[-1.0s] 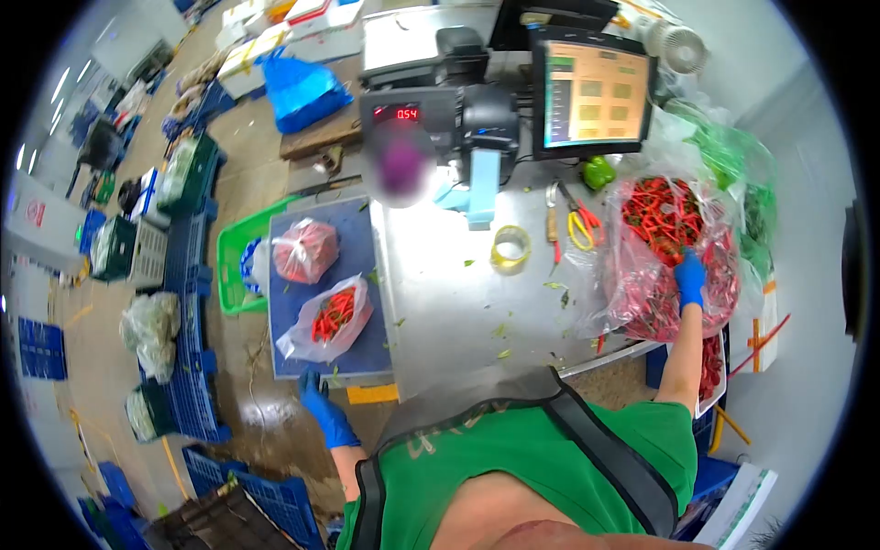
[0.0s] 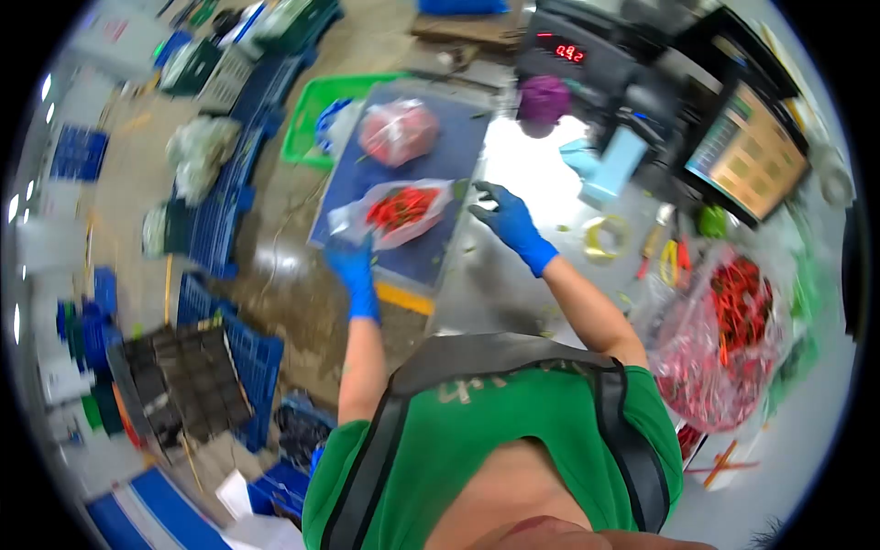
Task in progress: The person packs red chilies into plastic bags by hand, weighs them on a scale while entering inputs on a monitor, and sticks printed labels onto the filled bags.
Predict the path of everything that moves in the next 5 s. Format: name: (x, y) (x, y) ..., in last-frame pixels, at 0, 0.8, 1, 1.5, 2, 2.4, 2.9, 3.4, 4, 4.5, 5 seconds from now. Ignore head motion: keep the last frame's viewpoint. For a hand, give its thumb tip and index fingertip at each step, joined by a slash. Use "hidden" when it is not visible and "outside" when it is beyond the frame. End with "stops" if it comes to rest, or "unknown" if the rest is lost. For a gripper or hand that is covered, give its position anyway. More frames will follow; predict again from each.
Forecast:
small clear bag of red chilies: (399, 212) (387, 212) (438, 241) (523, 307) (526, 314) (533, 320) (569, 280) (560, 260) (548, 251) stops
light blue label backing strip: (613, 166) (613, 166) (613, 166) (613, 166) (613, 166) (613, 166) (613, 166) (613, 166) (614, 168) (609, 179) (602, 183)
left hand: (372, 235)/(340, 234) (342, 209)/(383, 219) (364, 231)/(409, 243) (511, 279)/(526, 262) (520, 318)/(514, 332) (503, 318)/(503, 327) (558, 293)/(565, 291) (511, 204)/(536, 208) (620, 150)/(612, 144) (632, 154)/(633, 148) (630, 152)/(632, 145)
right hand: (473, 208)/(478, 186) (360, 241)/(379, 212) (416, 281)/(427, 256) (540, 341)/(541, 323) (566, 343)/(564, 332) (579, 337)/(579, 332) (569, 299)/(557, 292) (584, 296)/(585, 296) (629, 176)/(634, 171) (630, 203)/(614, 202) (618, 215)/(621, 222)

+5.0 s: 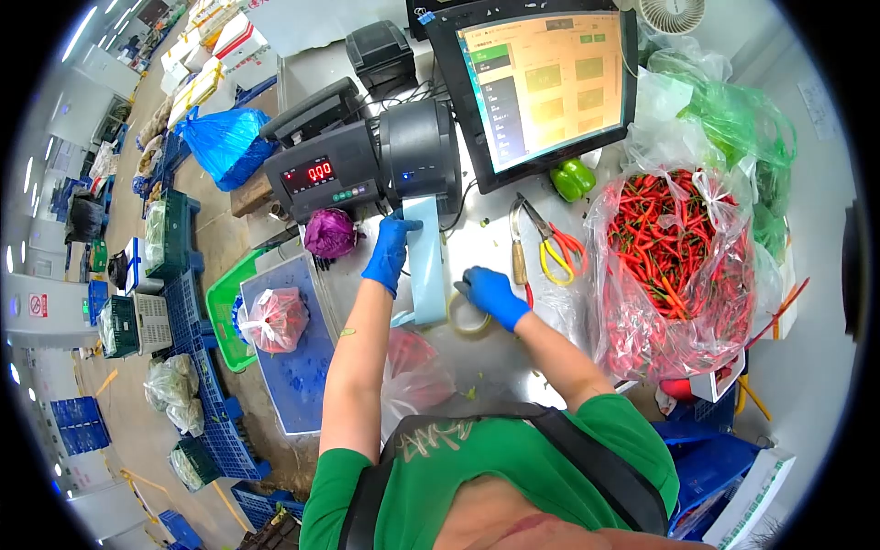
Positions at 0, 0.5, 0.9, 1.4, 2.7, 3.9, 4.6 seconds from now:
small clear bag of red chilies: (414, 373) (414, 373) (414, 373) (414, 373) (405, 370) (390, 398) (348, 412)
white printed label: hidden hidden hidden (420, 203) (450, 291) (402, 400) (354, 421)
left hand: (420, 223)/(420, 210) (418, 225)/(419, 211) (417, 218)/(419, 209) (415, 221)/(417, 212) (394, 348)/(352, 320) (384, 434)/(374, 412) (339, 448)/(339, 421)
right hand: (456, 285)/(468, 284) (471, 262)/(479, 261) (469, 263)/(478, 260) (444, 210)/(444, 201) (428, 300)/(425, 293) (419, 430)/(401, 414) (346, 451)/(344, 420)

